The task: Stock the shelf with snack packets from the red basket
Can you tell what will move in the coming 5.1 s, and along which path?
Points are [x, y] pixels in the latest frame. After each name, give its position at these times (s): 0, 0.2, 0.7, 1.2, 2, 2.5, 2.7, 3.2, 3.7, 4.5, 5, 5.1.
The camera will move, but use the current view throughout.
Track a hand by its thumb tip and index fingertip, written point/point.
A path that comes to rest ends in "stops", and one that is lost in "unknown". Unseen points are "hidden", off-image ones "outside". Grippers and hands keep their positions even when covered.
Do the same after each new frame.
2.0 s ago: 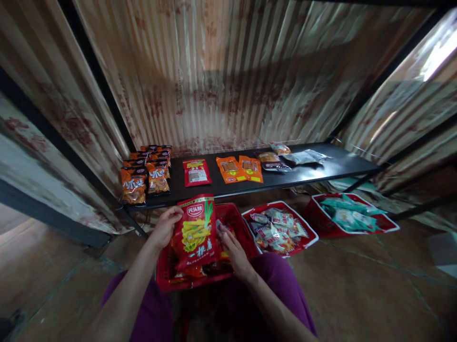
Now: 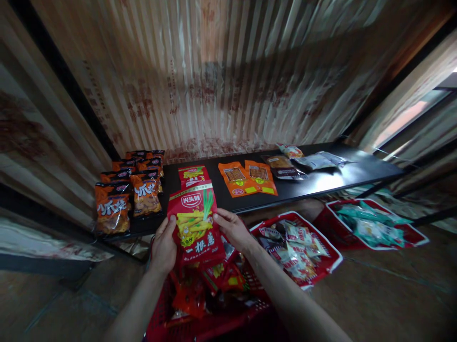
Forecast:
red snack packet with yellow sticks pictured: [195, 226] [196, 225] [205, 212] [185, 196] [190, 199] [185, 196] [186, 198] [186, 195] [188, 195] [192, 200] [187, 200] [182, 201]
left hand: [172, 218]/[176, 214] [175, 217]/[179, 213] [196, 235]/[197, 223] [181, 215]/[181, 208] [188, 217]/[185, 211] [183, 216]/[180, 209] [183, 216]/[180, 208] [193, 220]/[188, 209] [194, 221]/[191, 210] [188, 222]/[186, 212] [188, 217]/[186, 205] [180, 220]/[194, 212]
right hand: [215, 217]/[210, 212] [214, 214]/[209, 213] [221, 207]/[217, 205] [211, 218]/[210, 215] [205, 223]/[204, 224] [209, 218]/[205, 218] [209, 217]/[205, 214] [208, 224]/[206, 205] [207, 226]/[207, 205] [212, 216]/[213, 203] [208, 233]/[202, 219] [203, 243]/[193, 230]

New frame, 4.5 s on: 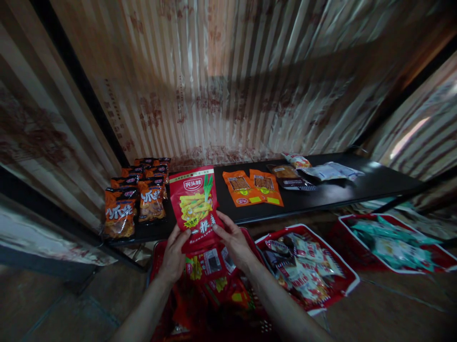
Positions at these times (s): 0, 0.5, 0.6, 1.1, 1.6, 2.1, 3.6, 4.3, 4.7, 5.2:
red snack packet with yellow sticks pictured: [195, 208] [190, 207] [185, 208] [192, 227] [213, 248] [215, 248] [199, 240] [205, 237] [209, 233] [209, 225]
left hand: [190, 230]/[189, 220] [190, 225]/[189, 213] [183, 227]/[197, 220] [190, 232]/[194, 228] [206, 256]/[210, 254] [205, 251]/[211, 253] [186, 223]/[181, 223] [185, 223]/[182, 224] [190, 226]/[190, 227] [193, 230]/[196, 226]
right hand: [215, 225]/[215, 212] [210, 242]/[204, 228] [204, 252]/[195, 238] [218, 236]/[221, 214] [233, 213]/[226, 214] [234, 211]/[230, 215] [218, 219]/[216, 219] [222, 217]/[221, 222] [224, 215]/[225, 219] [227, 211]/[227, 218]

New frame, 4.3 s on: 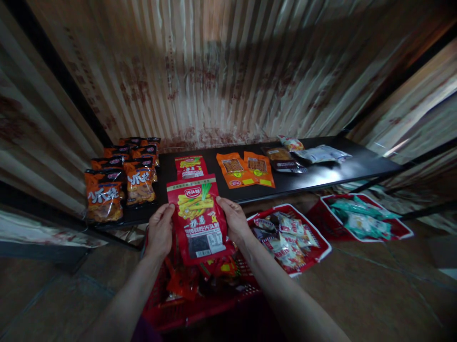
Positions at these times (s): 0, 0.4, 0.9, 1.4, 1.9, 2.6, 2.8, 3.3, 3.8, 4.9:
red snack packet with yellow sticks pictured: [199, 219] [203, 214] [202, 206] [184, 194] [187, 192] [186, 194] [183, 193] [179, 191] [184, 193] [187, 198]
left hand: [177, 205]/[174, 206] [183, 208]/[182, 209] [186, 212]/[189, 208] [173, 204]/[173, 201] [177, 205]/[177, 201] [176, 205]/[178, 201] [174, 203]/[176, 198] [174, 203]/[175, 200] [184, 210]/[187, 211] [167, 197]/[166, 194]
right hand: [216, 199]/[215, 204] [218, 197]/[219, 200] [222, 193]/[221, 200] [212, 203]/[211, 199] [219, 200]/[218, 204] [218, 206]/[208, 200] [210, 213]/[195, 205] [196, 226]/[188, 206] [198, 224]/[197, 201] [207, 208]/[203, 205]

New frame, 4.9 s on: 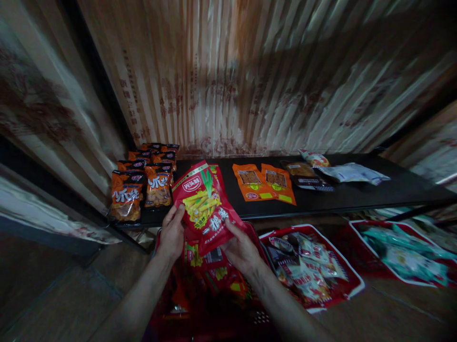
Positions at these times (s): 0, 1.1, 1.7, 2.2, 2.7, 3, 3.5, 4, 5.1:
red snack packet with yellow sticks pictured: [204, 207] [199, 227] [205, 217] [219, 207] [220, 207] [220, 206] [209, 196] [207, 195] [199, 192]
left hand: [185, 204]/[185, 201] [182, 206]/[182, 204] [186, 208]/[187, 206] [208, 227]/[209, 217] [208, 230]/[208, 215] [206, 227]/[205, 212] [199, 219]/[194, 207] [200, 217]/[195, 206] [187, 209]/[182, 201]
right hand: [224, 220]/[220, 216] [216, 227]/[210, 229] [223, 219]/[218, 220] [232, 211]/[228, 211] [234, 209]/[230, 210] [234, 208]/[231, 209] [224, 224]/[222, 211] [224, 224]/[221, 212] [215, 202]/[210, 191]

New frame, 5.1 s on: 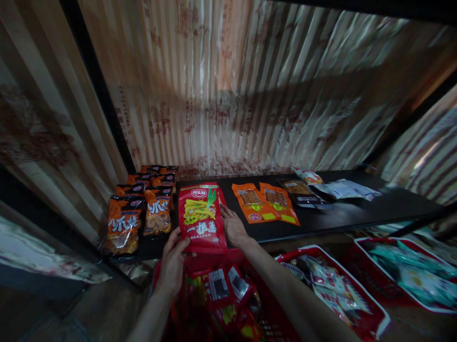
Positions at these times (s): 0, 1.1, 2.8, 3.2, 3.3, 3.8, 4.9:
red snack packet with yellow sticks pictured: [201, 218] [201, 213] [192, 186] stops
left hand: [190, 238]/[184, 227] [196, 234]/[190, 227] [190, 218]/[188, 207] [190, 218]/[190, 209] [190, 218]/[190, 209] stops
right hand: [218, 226]/[211, 215] [218, 235]/[218, 232] [202, 196]/[203, 191] [200, 198]/[204, 190] [201, 198]/[203, 189] [183, 198]/[182, 191] [180, 199]/[185, 187]

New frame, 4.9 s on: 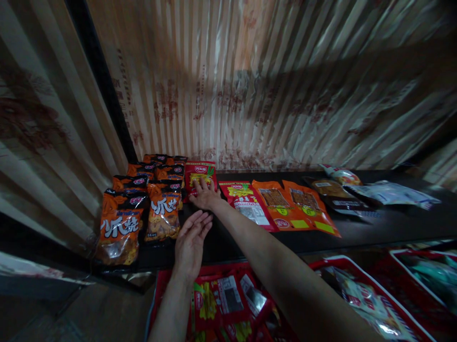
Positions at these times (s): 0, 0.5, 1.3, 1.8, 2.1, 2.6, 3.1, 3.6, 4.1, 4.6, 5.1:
red snack packet with yellow sticks pictured: [247, 205] [247, 205] [252, 221] [264, 237] [265, 241] [264, 252] [267, 267] [259, 280] [261, 279] [263, 279] [274, 265]
left hand: [201, 222]/[201, 213] [205, 225]/[205, 216] [240, 252]/[234, 238] [238, 256]/[228, 243] [245, 251]/[235, 238] [249, 259]/[241, 248] [243, 259]/[241, 250] [227, 250]/[226, 248] [228, 250]/[226, 247] [231, 253]/[226, 248] [249, 270]/[247, 268]
right hand: [189, 197]/[194, 181] [237, 214]/[242, 200] [268, 248]/[267, 238] [283, 264]/[276, 239] [294, 274]/[281, 246] [290, 265]/[274, 257] [285, 259]/[269, 255] [274, 263]/[261, 259] [286, 257]/[268, 248] [287, 254]/[273, 248] [298, 244]/[283, 238]

